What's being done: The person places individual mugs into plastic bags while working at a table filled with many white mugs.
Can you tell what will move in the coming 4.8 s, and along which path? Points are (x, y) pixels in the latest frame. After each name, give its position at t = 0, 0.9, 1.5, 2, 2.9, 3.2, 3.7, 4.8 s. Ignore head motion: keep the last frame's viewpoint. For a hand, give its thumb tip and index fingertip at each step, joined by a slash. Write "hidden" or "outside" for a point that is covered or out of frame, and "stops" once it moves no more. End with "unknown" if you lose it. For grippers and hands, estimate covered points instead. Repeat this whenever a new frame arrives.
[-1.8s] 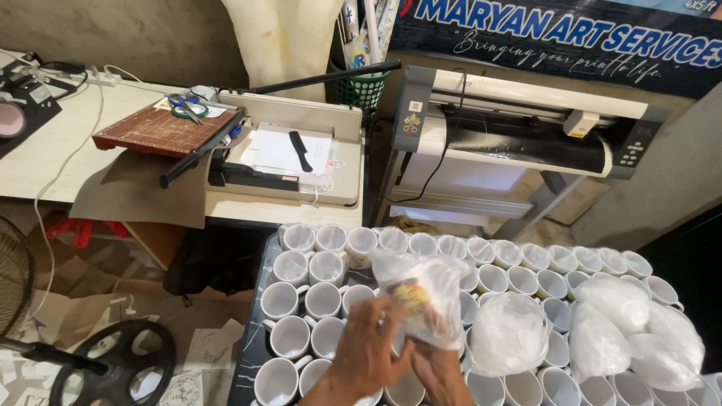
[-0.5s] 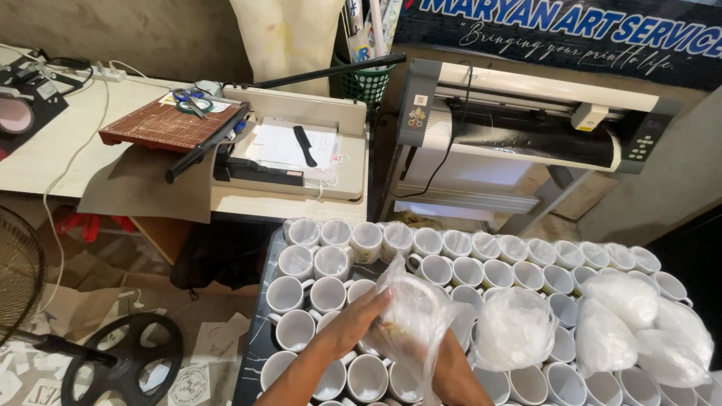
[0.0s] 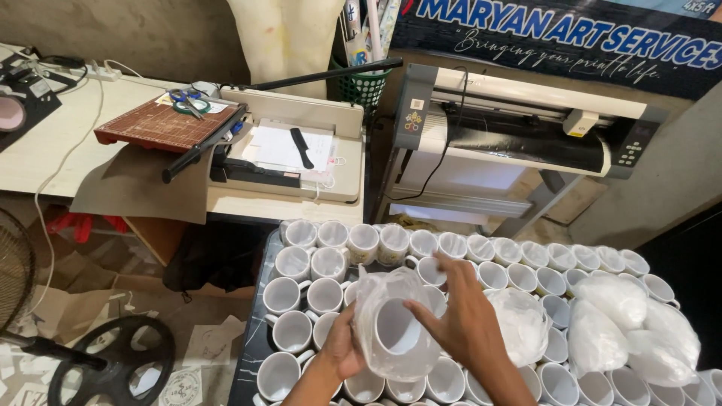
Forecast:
white mug with yellow print: (393, 327) (378, 316) (384, 317) (385, 322) (394, 316) (383, 320) (379, 317) (393, 322)
clear plastic bag: (395, 315) (382, 289) (387, 291) (397, 294) (412, 301) (392, 299) (388, 299) (391, 310)
right hand: (407, 307)/(434, 263) (421, 296)/(425, 283) (416, 315)/(402, 276) (416, 293)/(407, 292) (408, 338)/(393, 317) (400, 306)/(396, 309) (457, 279)/(453, 243) (417, 291)/(409, 280)

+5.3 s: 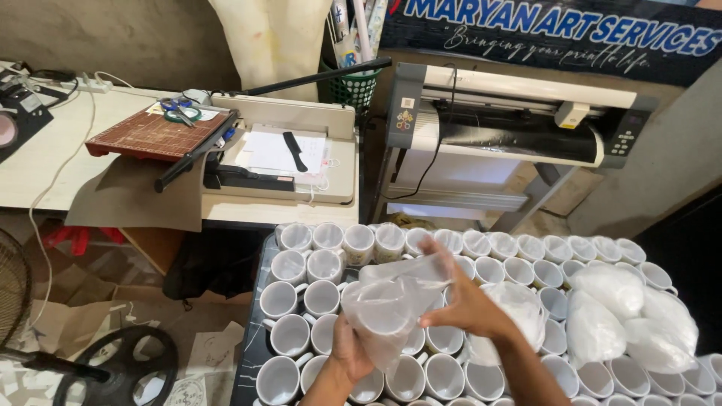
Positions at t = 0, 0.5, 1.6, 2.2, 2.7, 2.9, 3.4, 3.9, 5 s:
white mug with yellow print: (381, 316) (387, 320) (381, 319) (377, 314) (376, 314) (375, 314) (376, 330) stops
clear plastic bag: (393, 299) (387, 304) (379, 314) (375, 311) (374, 310) (372, 310) (375, 323) stops
left hand: (357, 300)/(388, 291) (366, 301)/(401, 297) (359, 299)/(394, 301) (351, 292)/(389, 293) (349, 292)/(381, 291) (349, 293)/(378, 292) (360, 323)/(381, 317) (361, 317)/(378, 312) (360, 304)/(382, 308)
right hand: (416, 326)/(424, 239) (403, 275)/(396, 274) (390, 331)/(384, 318) (393, 331)/(399, 298) (397, 321)/(394, 303) (369, 337)/(385, 290) (382, 342)/(388, 318) (377, 358)/(387, 346) (392, 308)/(401, 297)

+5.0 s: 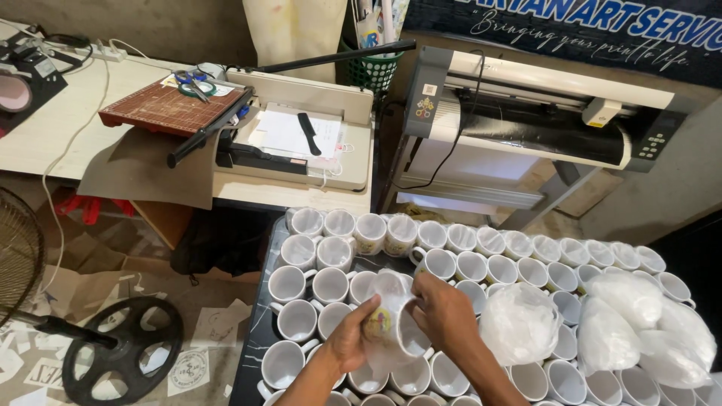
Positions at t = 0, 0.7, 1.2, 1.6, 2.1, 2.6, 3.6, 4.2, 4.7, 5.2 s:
white mug with yellow print: (395, 324) (388, 316) (380, 320) (383, 252) (367, 256) stops
clear plastic bag: (390, 318) (383, 311) (376, 324) (376, 253) (365, 257) stops
left hand: (373, 297)/(395, 302) (360, 298)/(385, 303) (356, 289)/(393, 306) (354, 287)/(348, 270) (352, 296)/(347, 274) (351, 286)/(346, 268) (357, 244)/(362, 236) (362, 249)/(362, 225) (365, 245)/(365, 231) (366, 247)/(364, 232)
right hand: (407, 304)/(417, 293) (391, 348)/(392, 325) (406, 362)/(372, 327) (384, 272)/(379, 235) (363, 274)/(356, 243) (387, 255)/(388, 247) (378, 252)/(382, 257) (384, 235)/(390, 218) (387, 245)/(385, 216) (418, 263)/(415, 246)

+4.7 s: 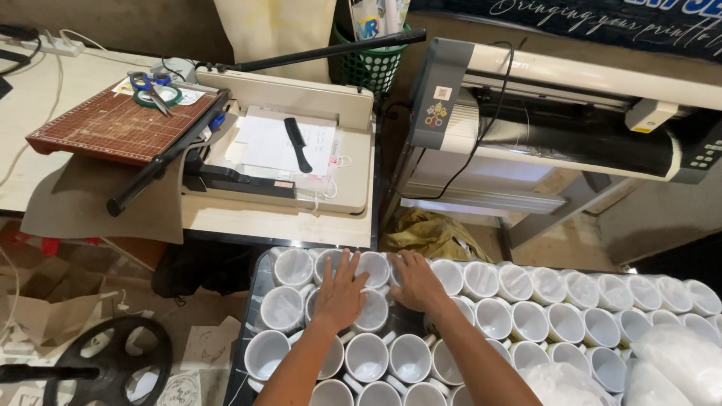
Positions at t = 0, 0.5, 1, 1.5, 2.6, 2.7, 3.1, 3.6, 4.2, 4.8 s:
clear plastic bag: hidden hidden hidden outside (641, 385) (630, 393) (548, 401) outside outside outside
bundle of plastic bags: (558, 387) (558, 387) (558, 387) outside outside stops
left hand: (366, 294)/(366, 274) (367, 294)/(365, 273) (420, 334)/(424, 306) outside/(583, 397) outside/(584, 352) (625, 405)/(579, 351) (523, 365)/(520, 364) outside outside (384, 398)/(393, 355)
right hand: (394, 290)/(390, 253) (434, 332)/(431, 307) outside outside/(567, 400) (686, 359)/(651, 346) (671, 363)/(630, 352) (575, 387)/(573, 372) (521, 394)/outside outside/(457, 392) (447, 355)/(448, 347)

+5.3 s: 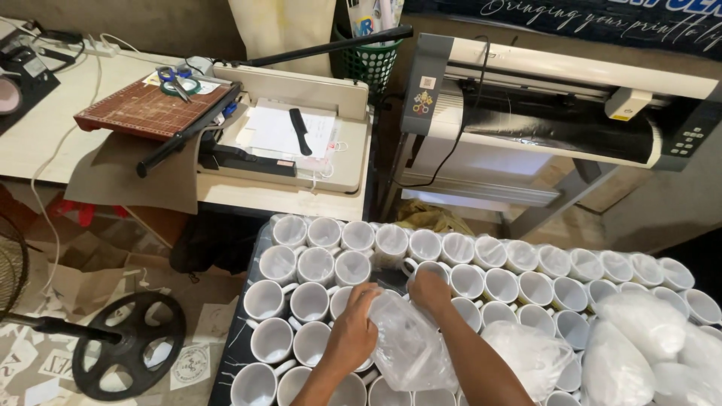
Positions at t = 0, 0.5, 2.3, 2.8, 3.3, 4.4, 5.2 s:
white mug with yellow print: (431, 275) (443, 267) (449, 336) (445, 335) (428, 341) (408, 346) (409, 351)
clear plastic bag: (407, 342) (412, 342) (460, 347) (457, 349) (439, 348) (413, 345) (431, 358)
left hand: (368, 322)/(379, 292) (370, 320)/(381, 290) (389, 327)/(373, 296) (405, 334)/(400, 334) (419, 336)/(422, 305) (366, 318)/(407, 319) (383, 317)/(399, 312)
right hand: (410, 282)/(419, 283) (423, 275)/(434, 280) (466, 350)/(450, 335) (466, 351)/(451, 329) (437, 359)/(430, 337) (428, 365)/(409, 358) (424, 349)/(417, 333)

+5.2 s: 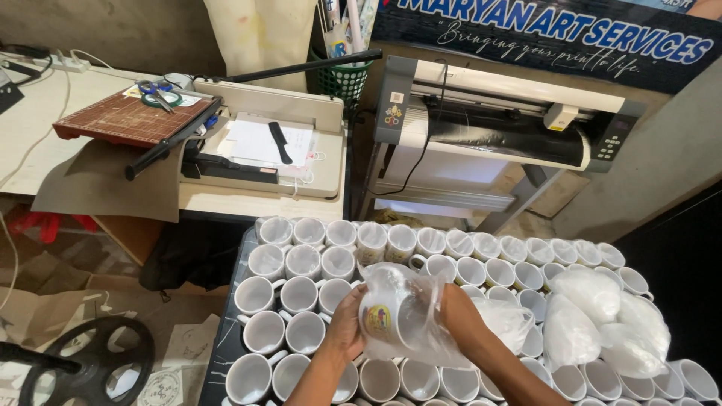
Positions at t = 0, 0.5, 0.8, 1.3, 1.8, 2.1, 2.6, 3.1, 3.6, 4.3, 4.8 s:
white mug with yellow print: (389, 311) (391, 318) (387, 321) (383, 307) (386, 311) (379, 304) (384, 304) (381, 306) (380, 302) (389, 320) (390, 326)
clear plastic bag: (408, 314) (402, 313) (403, 316) (383, 291) (383, 288) (381, 286) (386, 294) (393, 283) (388, 288) (394, 309) (387, 324)
left hand: (365, 287)/(378, 283) (362, 286)/(391, 286) (359, 297)/(387, 298) (354, 293)/(383, 289) (354, 285)/(385, 282) (348, 286)/(379, 282) (354, 288)/(381, 284) (350, 286)/(380, 280) (349, 291)/(376, 285) (362, 302)/(398, 300) (364, 307)/(393, 308)
right hand: (403, 302)/(396, 291) (399, 297)/(398, 282) (407, 283)/(418, 249) (418, 319)/(420, 312) (401, 302)/(391, 273) (408, 279)/(406, 273) (387, 297)/(382, 236) (413, 304)/(428, 217) (447, 276)/(445, 260) (406, 303)/(403, 290) (388, 304)/(394, 309)

